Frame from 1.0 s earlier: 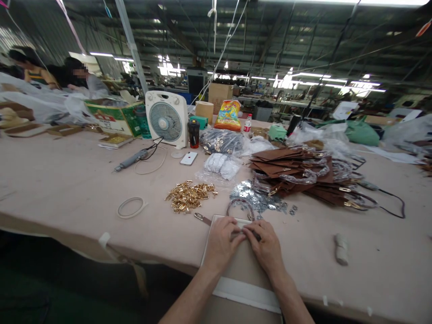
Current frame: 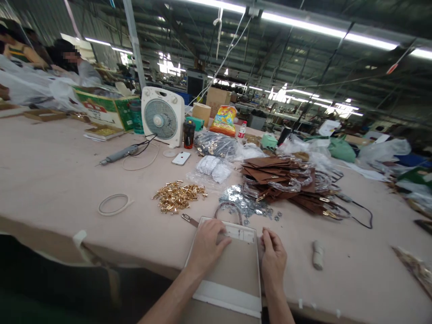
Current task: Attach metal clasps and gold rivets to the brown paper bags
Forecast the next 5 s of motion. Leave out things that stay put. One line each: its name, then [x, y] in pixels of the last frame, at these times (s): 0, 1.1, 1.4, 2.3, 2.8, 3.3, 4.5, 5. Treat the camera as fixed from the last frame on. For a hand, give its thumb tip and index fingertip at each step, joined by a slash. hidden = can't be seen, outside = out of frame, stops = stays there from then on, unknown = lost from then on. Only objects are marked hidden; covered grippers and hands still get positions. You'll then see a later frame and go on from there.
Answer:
beige bag panel with handle and brown straps: [228, 274] [206, 256] [206, 261] [225, 284] [225, 285] [226, 285] [224, 270] [224, 266]
left hand: [228, 237]/[226, 234] [254, 248]/[249, 240] [255, 252]/[248, 240] [252, 250]/[254, 238] [250, 249]/[253, 238] [251, 247]/[251, 238] [249, 242]/[251, 238] [247, 242]/[250, 238]
right hand: [268, 233]/[265, 230] [251, 240]/[249, 234] [250, 241]/[248, 236] [257, 233]/[253, 227] [257, 232]/[254, 225] [254, 236]/[258, 227] [253, 239]/[249, 238] [272, 220]/[271, 218]

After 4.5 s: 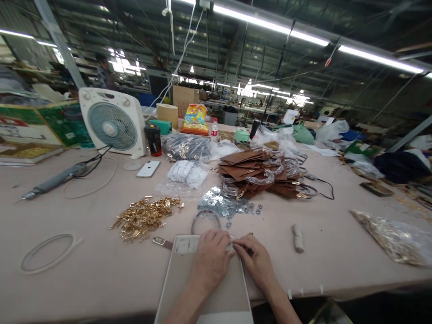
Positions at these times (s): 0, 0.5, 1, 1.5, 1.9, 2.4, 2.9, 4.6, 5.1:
grey cylindrical pressing tool: [298, 238] [298, 238] [298, 238] [298, 238] [298, 238] [298, 238] [298, 238] [298, 234] [259, 223]
beige bag panel with handle and brown straps: [208, 295] [208, 291] [208, 309] stops
small silver backing plate: hidden hidden [252, 213] [246, 225] [236, 242] [229, 247] stops
right hand: [236, 246]/[232, 245] [252, 219]/[251, 216] [252, 214]/[252, 215] [247, 230]/[246, 224] [237, 243]/[239, 241] [231, 248]/[231, 246] [229, 244]/[231, 240] [286, 226]/[298, 223] [264, 210]/[255, 209]

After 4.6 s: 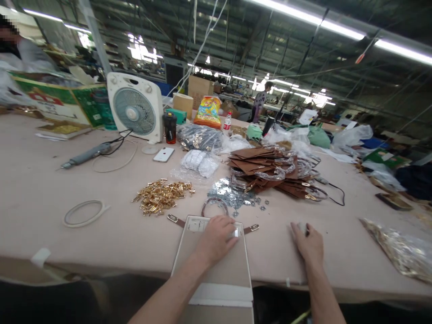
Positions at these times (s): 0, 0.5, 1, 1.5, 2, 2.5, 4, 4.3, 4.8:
grey cylindrical pressing tool: [302, 231] [265, 214] [243, 217] [239, 219] [241, 226] [244, 234] [238, 225] [248, 230] [249, 233]
left hand: [236, 239]/[237, 233] [238, 238]/[236, 233] [238, 236]/[236, 231] [237, 235]/[235, 231] [241, 240]/[238, 229] [240, 243]/[238, 230] [240, 243]/[236, 227] [240, 244]/[237, 226] [221, 240]/[222, 220]
right hand: [292, 222]/[304, 221] [273, 202]/[264, 201] [252, 197]/[250, 205] [243, 197]/[242, 207] [251, 214]/[247, 223] [256, 225]/[248, 235] [247, 208]/[246, 222] [266, 212]/[262, 222] [261, 213]/[258, 222]

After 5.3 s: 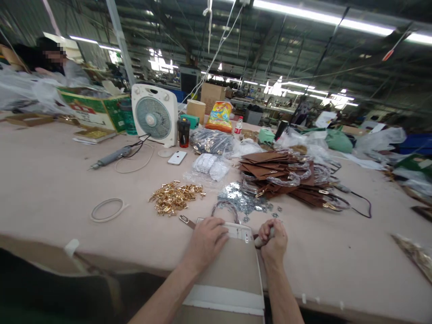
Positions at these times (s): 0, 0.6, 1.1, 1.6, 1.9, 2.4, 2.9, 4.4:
grey cylindrical pressing tool: [264, 238] [288, 249] [291, 248] [291, 248] [291, 248] [291, 248] [291, 248] [265, 222]
silver clasp backing plate: hidden hidden [243, 217] [251, 217] [227, 228] [223, 231] stops
left hand: [227, 236]/[228, 233] [226, 241]/[228, 231] [230, 245]/[229, 226] [232, 245]/[228, 225] [233, 242]/[228, 227] [232, 242]/[227, 227] [232, 242]/[226, 228] [224, 235]/[226, 233]
right hand: [277, 220]/[271, 228] [295, 223]/[296, 225] [246, 220]/[242, 217] [249, 218]/[251, 219] [229, 228]/[230, 230] [225, 230]/[225, 233] [225, 230]/[224, 231] [278, 207]/[269, 207]

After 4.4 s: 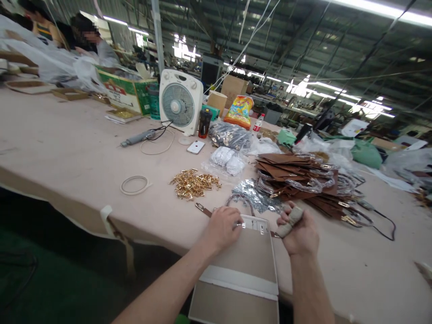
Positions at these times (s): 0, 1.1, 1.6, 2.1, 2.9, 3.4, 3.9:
grey cylindrical pressing tool: [289, 221] [246, 211] [244, 212] [246, 219] stops
left hand: [240, 227]/[243, 225] [241, 226]/[242, 222] [241, 226]/[242, 222] [246, 232]/[246, 220] [248, 236]/[246, 221] stops
right hand: [304, 209]/[291, 208] [256, 188]/[253, 198] [252, 192]/[250, 204] [256, 206]/[254, 219] [250, 204]/[250, 218] [251, 198]/[253, 215] [255, 203]/[256, 217]

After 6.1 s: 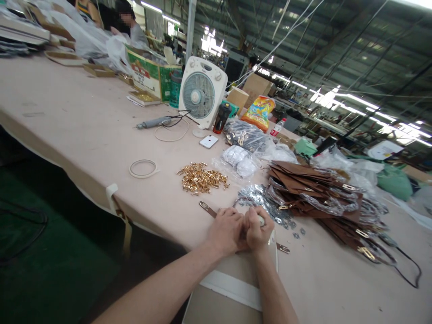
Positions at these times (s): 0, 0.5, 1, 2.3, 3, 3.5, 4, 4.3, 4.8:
grey cylindrical pressing tool: hidden hidden hidden [283, 270] [287, 275] [319, 294] [312, 286] [308, 282] hidden
beige bag panel with handle and brown straps: [236, 272] [236, 272] [236, 275] [238, 277] [237, 278] [246, 271] [246, 267] [248, 264] [249, 261]
left hand: [250, 240]/[247, 227] [255, 244]/[246, 226] [254, 246]/[246, 227] [227, 234]/[228, 223] [221, 230]/[224, 225] [230, 227]/[233, 225] [230, 230]/[235, 226] [232, 229]/[235, 228] [233, 227]/[235, 229]

